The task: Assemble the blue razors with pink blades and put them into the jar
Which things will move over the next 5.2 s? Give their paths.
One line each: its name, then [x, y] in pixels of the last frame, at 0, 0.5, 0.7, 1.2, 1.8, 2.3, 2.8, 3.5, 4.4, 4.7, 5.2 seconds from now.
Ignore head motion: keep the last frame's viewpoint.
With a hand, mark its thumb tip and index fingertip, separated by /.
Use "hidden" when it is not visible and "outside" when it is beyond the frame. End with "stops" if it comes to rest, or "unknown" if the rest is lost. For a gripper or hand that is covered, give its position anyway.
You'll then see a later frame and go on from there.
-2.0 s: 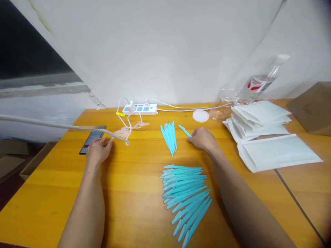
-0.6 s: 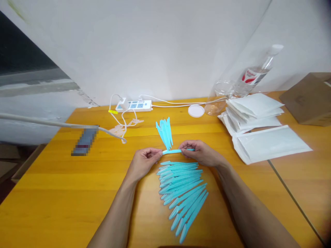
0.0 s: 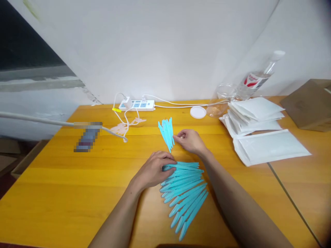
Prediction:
blue razor: [171, 132] [177, 131] [181, 138] [181, 145] [181, 145] [181, 145] [180, 145] [180, 145] [179, 162] stops
translucent pink blade cap: hidden hidden hidden hidden [146, 139] [148, 143] [160, 146] [166, 144] [168, 161] [165, 162] hidden
left hand: [175, 169]/[180, 166] [126, 138]/[125, 135] [126, 134]/[125, 134] [142, 143]/[144, 140] [146, 140]/[145, 140] [150, 143]/[148, 146] [158, 145]/[157, 145] [160, 148]/[161, 151] [169, 162]/[173, 161] [171, 165]/[176, 166] [121, 133]/[119, 132]
right hand: [174, 137]/[178, 140] [176, 136]/[178, 140] [184, 142]/[184, 144] [187, 147]/[188, 152] [187, 147]/[188, 151] [187, 147]/[188, 150] [186, 147]/[188, 151] [187, 146]/[190, 151] [187, 166]/[193, 170] [179, 136]/[182, 138] [180, 135]/[180, 136]

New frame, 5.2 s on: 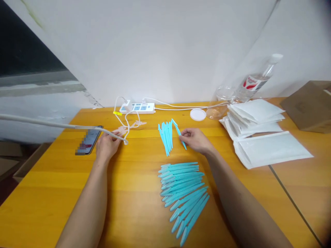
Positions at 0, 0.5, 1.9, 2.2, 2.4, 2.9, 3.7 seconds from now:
blue razor: [179, 134] [182, 149] [181, 147] [181, 147] [181, 147] [181, 149] [178, 153]
translucent pink blade cap: hidden [150, 143] [159, 144] [152, 145] [159, 146] [168, 148] [169, 153]
left hand: [122, 136]/[120, 135] [150, 145]/[153, 141] [159, 147]/[159, 144] [154, 145]/[154, 146] [159, 145]/[158, 148] [166, 147]/[164, 149] [172, 152]/[169, 156]
right hand: [180, 138]/[180, 139] [188, 153]/[187, 154] [188, 151]/[186, 153] [188, 151]/[186, 152] [188, 152]/[186, 153] [188, 153]/[187, 154] [182, 153]/[182, 157]

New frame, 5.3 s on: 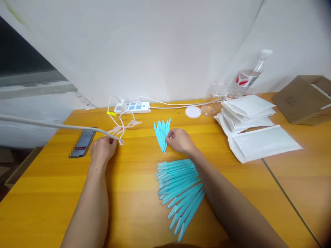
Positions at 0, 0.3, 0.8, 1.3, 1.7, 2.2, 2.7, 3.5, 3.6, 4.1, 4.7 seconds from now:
blue razor: [169, 136] [175, 139] [174, 144] [173, 147] [173, 148] [172, 156] [174, 163] stops
blue razor: hidden hidden hidden hidden hidden hidden [167, 136] [180, 135] [178, 138] [176, 141] [176, 141]
translucent pink blade cap: hidden [130, 142] [151, 151] [153, 148] [154, 147] [162, 157] [162, 159] [161, 162] stops
left hand: [117, 140]/[115, 141] [132, 148]/[132, 147] [145, 154]/[148, 153] [152, 151]/[154, 148] [153, 149]/[155, 149] [163, 158]/[165, 159] [166, 165]/[171, 166] [122, 134]/[122, 134] [123, 137]/[123, 137] [131, 147]/[134, 144] [131, 149]/[133, 146]
right hand: [169, 139]/[169, 140] [178, 144]/[178, 142] [176, 145]/[176, 147] [175, 148]/[174, 149] [173, 149]/[173, 150] [172, 156]/[172, 157] [167, 137]/[171, 139] [179, 137]/[176, 136] [179, 139]/[175, 138] [178, 143]/[175, 142] [177, 143]/[175, 143]

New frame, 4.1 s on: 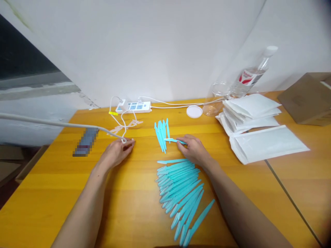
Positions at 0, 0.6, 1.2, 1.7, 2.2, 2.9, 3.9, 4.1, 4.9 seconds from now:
blue razor: [176, 141] [177, 141] [175, 143] [170, 144] [169, 143] [172, 163] [174, 161] stops
blue razor: [168, 130] [168, 130] [168, 130] [168, 130] [168, 130] [168, 130] [179, 138] [178, 142] [175, 145]
translucent pink blade cap: [132, 141] [132, 144] [151, 145] [155, 143] [160, 143] [160, 163] stops
translucent pink blade cap: hidden hidden hidden hidden hidden hidden [130, 140] [156, 145] [163, 144]
left hand: [132, 146]/[135, 143] [132, 148]/[134, 145] [150, 141]/[149, 141] [151, 140]/[150, 139] [156, 142]/[155, 141] [156, 164]/[157, 165] [133, 142]/[131, 141] [153, 146]/[155, 141] [159, 145]/[158, 144]
right hand: [178, 143]/[176, 142] [178, 143]/[176, 143] [176, 144]/[173, 143] [173, 146]/[171, 145] [173, 146]/[170, 145] [173, 155]/[175, 160] [181, 141]/[183, 141] [180, 142]/[182, 144] [177, 145]/[176, 146]

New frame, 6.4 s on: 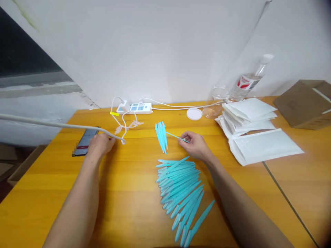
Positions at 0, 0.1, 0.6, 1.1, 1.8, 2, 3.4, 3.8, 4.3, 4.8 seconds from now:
blue razor: [178, 138] [179, 139] [179, 141] [175, 144] [172, 160] [172, 161] [176, 161] stops
blue razor: hidden hidden hidden hidden hidden hidden [185, 136] [179, 145] [177, 146] [176, 144]
translucent pink blade cap: hidden hidden [146, 159] [159, 144] [163, 161] stops
left hand: [116, 139]/[114, 139] [122, 143]/[122, 141] [139, 159]/[147, 154] [154, 146]/[155, 147] [162, 161]/[164, 163] [162, 164]/[163, 165] [135, 147]/[132, 146] [160, 141]/[158, 139] [162, 144]/[161, 142] [162, 144]/[160, 143]
right hand: [179, 140]/[181, 141] [180, 140]/[180, 142] [182, 142]/[181, 143] [179, 146]/[179, 146] [176, 158]/[176, 162] [178, 158]/[178, 162] [187, 138]/[187, 141] [180, 146]/[177, 148] [179, 148]/[177, 150] [179, 144]/[176, 143]

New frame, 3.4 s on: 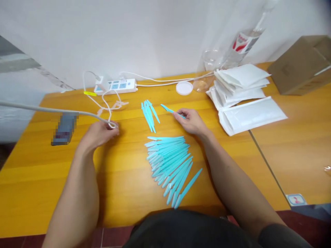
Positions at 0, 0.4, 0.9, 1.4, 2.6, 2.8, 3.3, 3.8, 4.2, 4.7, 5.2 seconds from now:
blue razor: [173, 112] [167, 123] [165, 124] [163, 121] [164, 136] [164, 136] [164, 136] [164, 136] [164, 136] hidden hidden
blue razor: [155, 112] [155, 112] [155, 112] [155, 112] [158, 108] [166, 108] [167, 121] [166, 120] [167, 121] [164, 132] [162, 137]
translucent pink blade cap: hidden [146, 118] [150, 123] [150, 124] hidden hidden hidden hidden hidden hidden hidden
translucent pink blade cap: hidden hidden hidden hidden hidden hidden hidden [133, 126] [148, 123] [152, 134] hidden
left hand: [120, 130]/[117, 129] [144, 119]/[144, 118] [147, 123]/[148, 121] [147, 122]/[146, 122] [128, 124]/[129, 123] [103, 115]/[98, 114] [112, 126]/[113, 124] [133, 128]/[134, 127] [144, 123]/[145, 124] [152, 134]/[154, 133] [132, 141]/[135, 138]
right hand: [174, 114]/[175, 118] [167, 123]/[165, 126] [166, 125]/[166, 128] [166, 121]/[163, 121] [161, 113]/[164, 110] [169, 113]/[171, 112] [174, 122]/[169, 123] [168, 120]/[166, 121] [168, 120]/[166, 122] [164, 130]/[164, 133] [150, 118]/[156, 120]

